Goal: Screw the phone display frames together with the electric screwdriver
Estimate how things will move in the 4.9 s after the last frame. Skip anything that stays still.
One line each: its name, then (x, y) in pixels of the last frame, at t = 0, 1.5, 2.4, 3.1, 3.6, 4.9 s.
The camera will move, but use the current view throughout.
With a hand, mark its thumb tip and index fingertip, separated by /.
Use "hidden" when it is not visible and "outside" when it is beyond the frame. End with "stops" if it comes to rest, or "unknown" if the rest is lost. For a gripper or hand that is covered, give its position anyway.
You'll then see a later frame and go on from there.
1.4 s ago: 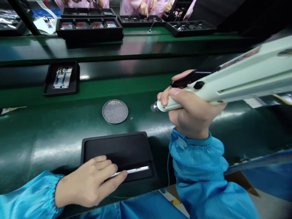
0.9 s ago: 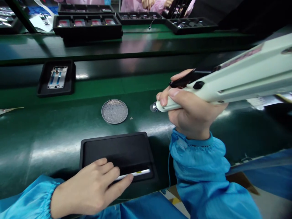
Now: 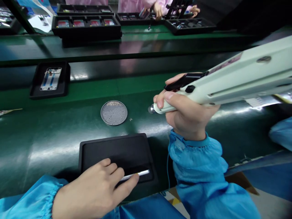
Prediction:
white electric screwdriver: (224, 83) (221, 81) (222, 82) (244, 75) (187, 78) outside
black foam tray: (117, 162) (117, 162) (117, 162) (114, 140) (94, 72) (81, 77)
phone display frame with blue strips: (123, 176) (125, 179) (121, 174) (112, 147) (97, 63) (85, 77)
black foam tray: hidden hidden hidden (268, 44) (268, 44) (131, 167)
phone display frame with blue strips: hidden hidden hidden (272, 43) (272, 43) (131, 163)
left hand: (117, 183)/(138, 173) (124, 191)/(133, 182) (115, 180)/(126, 174) (94, 122)/(95, 121) (104, 64)/(99, 58) (82, 172)/(94, 166)
right hand: (165, 94)/(173, 86) (163, 93)/(170, 85) (162, 93)/(169, 85) (192, 77)/(201, 71) (172, 77)/(171, 77) outside

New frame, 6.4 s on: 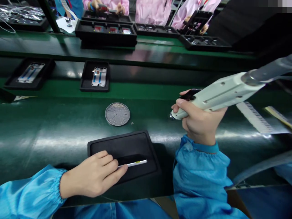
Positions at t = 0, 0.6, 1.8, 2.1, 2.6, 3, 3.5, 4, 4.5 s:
white electric screwdriver: (217, 97) (208, 97) (200, 99) (197, 100) (195, 99) (196, 99) stops
phone display frame with blue strips: (122, 165) (123, 172) (126, 174) (128, 173) (129, 174) (130, 175) (130, 174) (129, 172) (127, 168)
right hand: (177, 100)/(184, 98) (173, 101)/(183, 98) (170, 103)/(177, 101) (170, 103)/(176, 102) (169, 103)/(177, 102) (168, 103)/(176, 102) (169, 103)/(177, 102) (168, 102)/(175, 100) (167, 102)/(173, 98)

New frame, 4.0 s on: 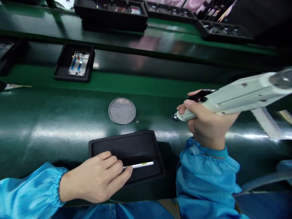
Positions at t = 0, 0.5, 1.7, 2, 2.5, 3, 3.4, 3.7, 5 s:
white electric screwdriver: (228, 99) (227, 100) (227, 98) (228, 97) (225, 99) (226, 99) (227, 99) (222, 97) (165, 116)
phone display frame with blue strips: (128, 166) (127, 165) (125, 159) (125, 170) (127, 185) (127, 189) (126, 190) (126, 192) (118, 200)
left hand: (119, 176)/(131, 167) (118, 173)/(132, 165) (112, 163)/(131, 158) (118, 153)/(127, 148) (120, 163)/(132, 159) (119, 169)/(132, 162) (119, 170)/(132, 163) (120, 171)/(132, 165) (110, 172)/(127, 173)
right hand: (185, 101)/(195, 99) (184, 100)/(193, 96) (184, 99)/(192, 95) (184, 99)/(193, 95) (182, 101)/(192, 98) (182, 101)/(191, 99) (183, 102)/(193, 99) (181, 98)/(192, 92) (141, 167)/(135, 178)

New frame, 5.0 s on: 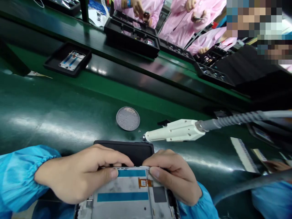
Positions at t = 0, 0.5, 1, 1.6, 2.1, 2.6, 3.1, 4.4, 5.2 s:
phone display frame with blue strips: (125, 196) (127, 195) (128, 190) (128, 188) (126, 192) (126, 192) (122, 197) (124, 194) (125, 191)
left hand: (122, 169)/(135, 174) (117, 178)/(137, 188) (116, 177)/(137, 183) (118, 173)/(130, 177) (116, 181)/(140, 181) (114, 179)/(137, 182) (106, 191)/(145, 186) (116, 180)/(138, 183) (113, 178)/(131, 180)
right hand: (149, 169)/(140, 179) (153, 179)/(134, 185) (151, 171)/(138, 162) (151, 167)/(142, 168) (149, 171)/(152, 167) (150, 175)/(154, 172) (142, 181)/(146, 179) (146, 181)/(153, 180) (151, 178)/(156, 179)

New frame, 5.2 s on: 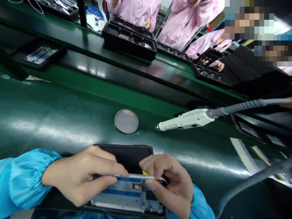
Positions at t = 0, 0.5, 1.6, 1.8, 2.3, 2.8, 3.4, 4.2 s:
phone display frame with blue strips: (125, 193) (126, 194) (124, 196) (124, 196) (123, 196) (122, 196) (122, 191) (117, 196)
left hand: (113, 180)/(130, 182) (115, 177)/(132, 178) (120, 175)/(127, 179) (120, 175)/(125, 183) (119, 175)/(126, 185) (117, 176)/(138, 184) (117, 172)/(135, 174) (115, 176)/(133, 181)
right hand: (150, 180)/(155, 181) (152, 175)/(159, 178) (150, 171)/(159, 172) (150, 172)/(158, 173) (149, 171)/(158, 171) (150, 174)/(158, 176) (147, 168)/(156, 169) (145, 177)/(152, 178)

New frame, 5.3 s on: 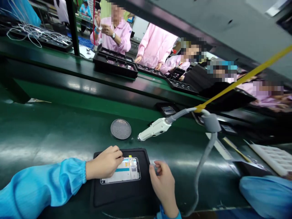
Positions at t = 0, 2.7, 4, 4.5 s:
white electric screwdriver: (154, 129) (154, 129) (190, 117) (207, 120)
black foam tray: (167, 110) (167, 110) (166, 104) (150, 114)
phone display frame with blue strips: (168, 111) (168, 111) (165, 103) (144, 112)
left hand: (118, 162)/(124, 162) (118, 156)/(116, 159) (153, 114)/(153, 110) (115, 123)/(113, 121)
right hand: (151, 163)/(153, 164) (176, 158)/(179, 150) (184, 113)/(183, 115) (192, 115)/(198, 115)

